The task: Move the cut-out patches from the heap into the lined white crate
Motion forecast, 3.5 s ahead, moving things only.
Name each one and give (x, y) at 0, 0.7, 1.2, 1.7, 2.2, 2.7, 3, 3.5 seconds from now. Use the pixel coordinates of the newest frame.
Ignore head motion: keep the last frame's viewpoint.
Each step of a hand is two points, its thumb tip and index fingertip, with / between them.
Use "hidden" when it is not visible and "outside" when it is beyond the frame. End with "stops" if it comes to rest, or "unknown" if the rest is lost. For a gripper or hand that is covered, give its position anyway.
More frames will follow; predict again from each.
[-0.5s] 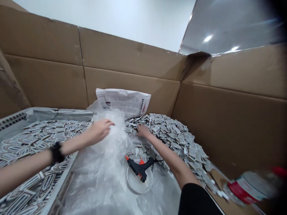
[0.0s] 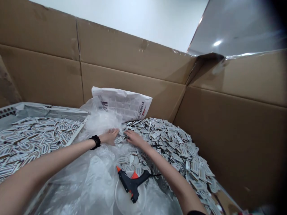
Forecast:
bunch of white cut-out patches: hidden hidden hidden hidden hidden (117, 130) (124, 129) (133, 138)
left hand: (114, 145)/(120, 132) (117, 143)/(118, 140) (117, 143)/(118, 140) (117, 127)/(117, 128) (114, 130)/(111, 132) (116, 132)/(115, 132) (118, 124)/(119, 125) (124, 145)/(125, 143)
right hand: (128, 140)/(124, 134) (128, 138)/(121, 133) (123, 138)/(121, 135) (121, 137)/(120, 132) (119, 136)/(118, 130) (121, 131)/(116, 126) (127, 130)/(126, 123) (134, 133)/(137, 130)

